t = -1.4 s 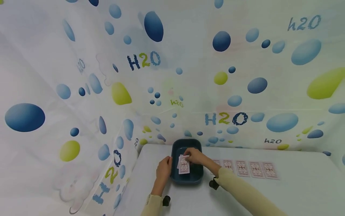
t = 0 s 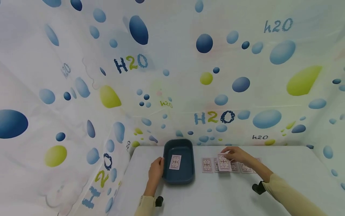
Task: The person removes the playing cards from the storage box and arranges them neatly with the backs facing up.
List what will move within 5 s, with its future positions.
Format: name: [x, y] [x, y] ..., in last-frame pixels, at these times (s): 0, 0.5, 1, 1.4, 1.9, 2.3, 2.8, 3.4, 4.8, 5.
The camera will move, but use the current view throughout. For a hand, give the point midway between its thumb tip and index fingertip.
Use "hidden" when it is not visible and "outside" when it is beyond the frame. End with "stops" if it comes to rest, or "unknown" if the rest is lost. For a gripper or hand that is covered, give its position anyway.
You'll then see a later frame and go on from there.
red-backed playing card: [224, 163] [243, 166] [267, 168] [272, 167] stops
right hand: [218, 155] [238, 157] [260, 159] [266, 159] [264, 157] [258, 152] [229, 149] [199, 148] [174, 159] [174, 157]

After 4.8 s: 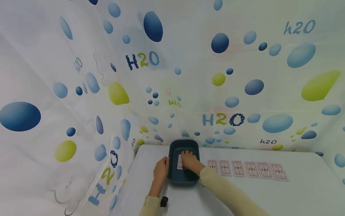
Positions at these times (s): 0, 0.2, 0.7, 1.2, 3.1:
red-backed playing card: [182, 162] [182, 162] [187, 160] [213, 163] [297, 177]
right hand: [179, 160] [179, 157] [182, 153] [206, 155] [291, 168]

